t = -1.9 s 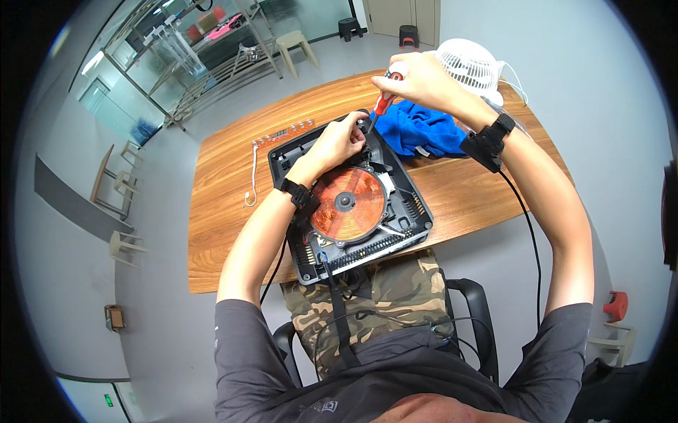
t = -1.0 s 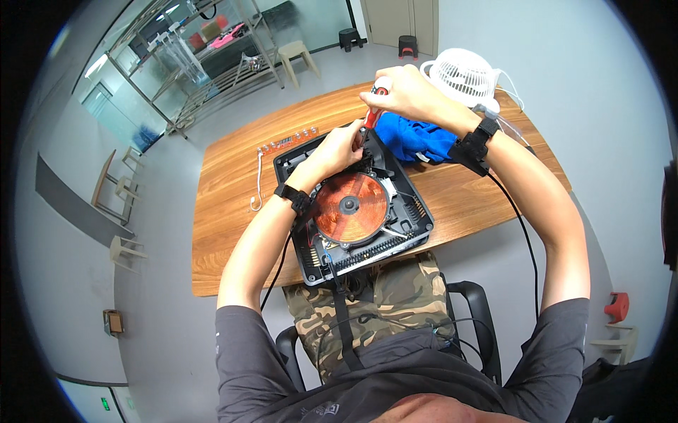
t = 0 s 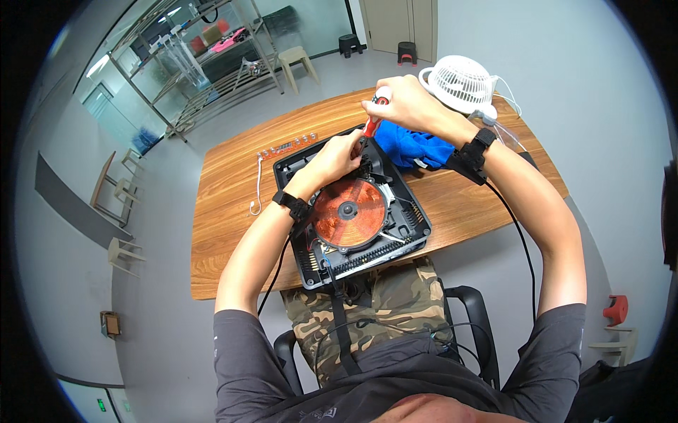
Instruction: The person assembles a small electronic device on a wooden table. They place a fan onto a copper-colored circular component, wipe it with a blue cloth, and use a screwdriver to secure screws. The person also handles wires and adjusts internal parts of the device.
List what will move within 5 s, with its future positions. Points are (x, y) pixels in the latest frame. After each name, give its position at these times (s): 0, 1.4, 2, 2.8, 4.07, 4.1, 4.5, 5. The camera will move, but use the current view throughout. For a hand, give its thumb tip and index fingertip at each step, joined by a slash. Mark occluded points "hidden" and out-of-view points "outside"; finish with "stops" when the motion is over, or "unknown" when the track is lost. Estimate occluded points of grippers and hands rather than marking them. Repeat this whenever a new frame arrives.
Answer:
left hand: (360, 159)/(363, 141) (348, 173)/(351, 160) (349, 173)/(353, 159) (351, 172)/(355, 156) (350, 176)/(349, 161) (350, 176)/(349, 161) unknown
right hand: (364, 106)/(382, 104) (370, 94)/(391, 95) (371, 97)/(394, 98) (373, 102)/(393, 105) (372, 112)/(386, 102) (371, 111)/(386, 103) (367, 111)/(380, 107) (351, 109)/(372, 104)

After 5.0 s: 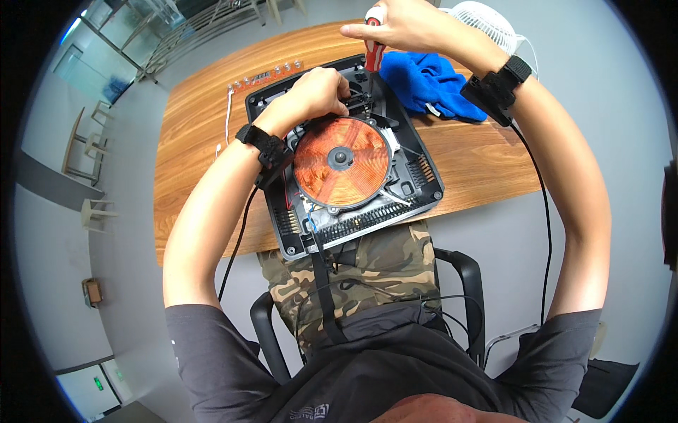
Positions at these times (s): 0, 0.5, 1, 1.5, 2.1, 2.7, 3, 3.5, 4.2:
right hand: (358, 32)/(386, 30) (354, 32)/(372, 19) (354, 35)/(386, 28) (359, 32)/(389, 31) (370, 35)/(388, 20) (376, 47)/(393, 36) (379, 43)/(390, 35) (381, 55)/(372, 29) (364, 45)/(380, 35)

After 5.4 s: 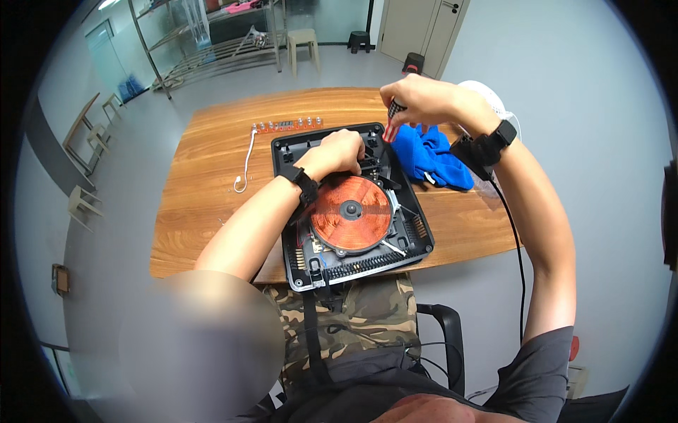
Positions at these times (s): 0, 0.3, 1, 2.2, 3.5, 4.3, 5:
red and white screwdriver: (391, 128) (392, 131) (392, 131) (386, 132) (386, 136) (387, 137) (358, 119)
left hand: (355, 174)/(355, 159) (355, 173)/(356, 158) (356, 174)/(357, 159) (357, 174)/(358, 159) (217, 196)/(220, 186) (225, 180)/(223, 179) (293, 170)/(290, 167)
right hand: (391, 124)/(399, 111) (379, 111)/(404, 111) (379, 121)/(403, 108) (382, 127)/(401, 119) (388, 129)/(400, 122) (386, 128)/(397, 124) (360, 113)/(373, 105)

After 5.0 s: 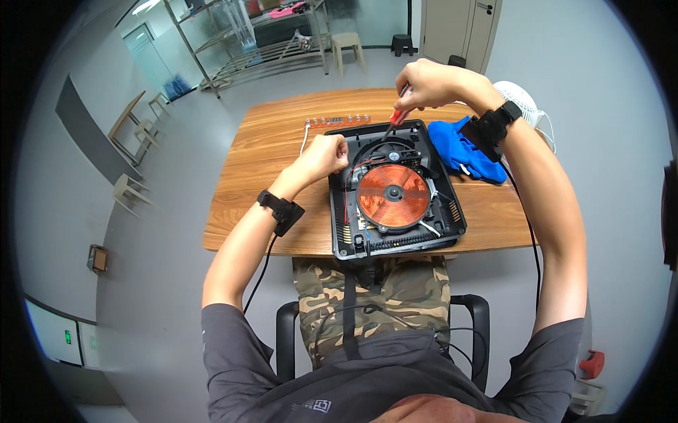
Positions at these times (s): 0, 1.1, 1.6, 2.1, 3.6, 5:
red and white screwdriver: (398, 114) (376, 131) (380, 130) (386, 122) (372, 126) (367, 128)
left hand: (342, 159)/(340, 157) (359, 161)/(358, 157) (367, 162)/(361, 158) (364, 164)/(361, 150) (366, 168)/(362, 157) (363, 169)/(359, 161)
right hand: (399, 109)/(411, 103) (375, 126)/(386, 113) (374, 123)/(393, 115) (381, 117)/(397, 108) (353, 111)/(378, 102) (355, 116)/(371, 109)

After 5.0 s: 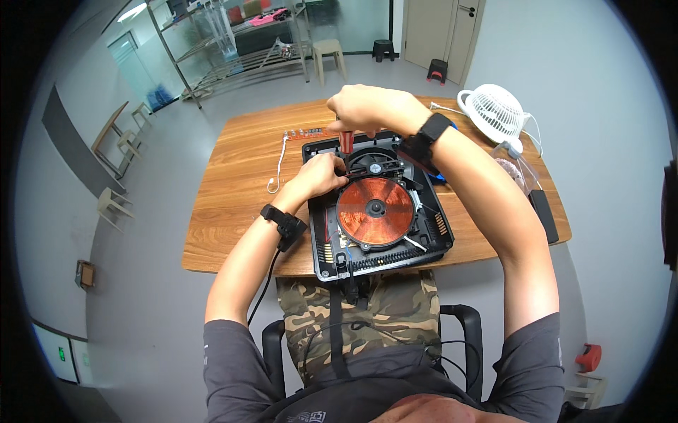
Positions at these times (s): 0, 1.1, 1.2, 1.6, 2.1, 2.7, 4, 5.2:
right hand: (334, 127)/(351, 119) (338, 133)/(348, 121) (330, 125)/(347, 117) (343, 140)/(342, 116) (329, 125)/(352, 115) (336, 123)/(357, 120) stops

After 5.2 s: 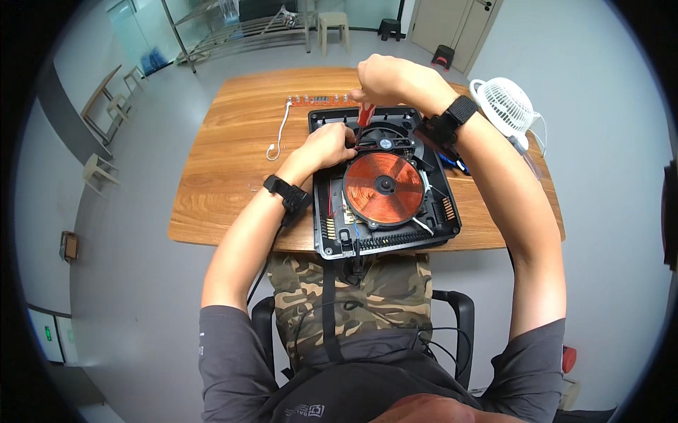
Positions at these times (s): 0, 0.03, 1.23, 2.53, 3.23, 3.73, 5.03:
red and white screwdriver: (367, 112) (366, 112) (364, 111) (433, 79) (459, 154) (455, 156) (449, 156)
left hand: (354, 153)/(349, 143) (354, 153)/(349, 143) (352, 153)/(348, 143) (356, 152)/(351, 140) (358, 153)/(354, 140) (336, 150)/(344, 131) (249, 185)/(247, 180)
right hand: (353, 97)/(375, 86) (353, 96)/(373, 84) (345, 93)/(374, 93) (441, 74)/(458, 75) (455, 161)/(468, 157) (448, 165)/(461, 158) (443, 168)/(454, 159)

